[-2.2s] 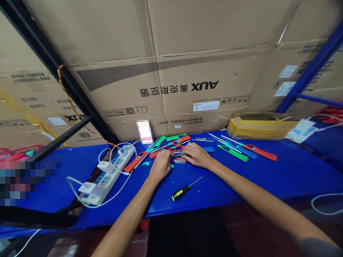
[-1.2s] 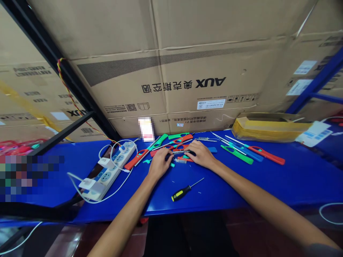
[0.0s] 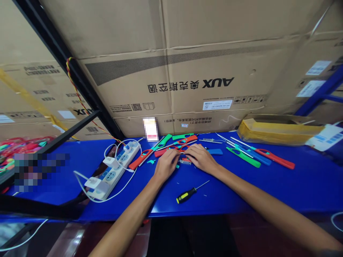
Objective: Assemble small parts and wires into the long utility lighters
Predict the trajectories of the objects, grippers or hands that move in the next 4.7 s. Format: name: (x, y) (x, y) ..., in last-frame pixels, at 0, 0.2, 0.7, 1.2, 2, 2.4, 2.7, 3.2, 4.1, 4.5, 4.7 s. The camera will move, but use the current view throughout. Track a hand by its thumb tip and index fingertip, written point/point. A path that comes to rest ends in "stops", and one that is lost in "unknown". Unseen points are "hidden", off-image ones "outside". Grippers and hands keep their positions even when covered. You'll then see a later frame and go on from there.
left hand: (178, 156)/(182, 155) (178, 156)/(181, 155) (176, 154)/(178, 155) (177, 154)/(179, 155) (178, 154)/(178, 157) (178, 154)/(177, 158) (177, 153)/(175, 160) (180, 155)/(174, 164) (178, 154)/(178, 157) stops
right hand: (186, 157)/(182, 155) (187, 156)/(184, 156) (189, 154)/(186, 154) (189, 155)/(186, 155) (190, 154)/(186, 153) (190, 154)/(186, 153) (190, 155)/(186, 154) (190, 155)/(187, 156) (190, 155)/(188, 155) stops

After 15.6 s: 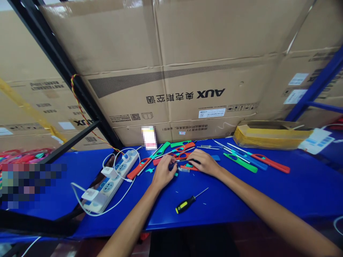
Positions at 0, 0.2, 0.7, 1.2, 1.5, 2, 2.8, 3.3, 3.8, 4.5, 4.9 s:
left hand: (175, 164)/(176, 163) (175, 163)/(176, 165) (175, 164)/(176, 164) (175, 162)/(175, 164) (175, 162)/(175, 164) (174, 162)/(175, 164) (175, 161)/(175, 168) (175, 160)/(173, 172) (175, 160)/(173, 172) (175, 161)/(175, 166) (176, 162)/(178, 163)

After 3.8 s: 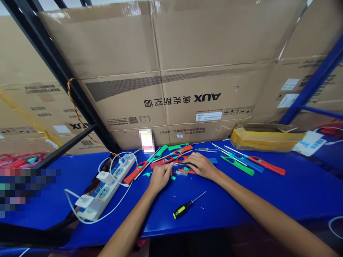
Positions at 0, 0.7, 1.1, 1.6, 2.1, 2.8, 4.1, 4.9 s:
left hand: (172, 163)/(170, 175) (173, 163)/(173, 168) (174, 165)/(176, 166) (176, 166)/(176, 166) (179, 170)/(177, 168) (176, 169)/(178, 168) (175, 166)/(176, 163) (178, 158)/(183, 158)

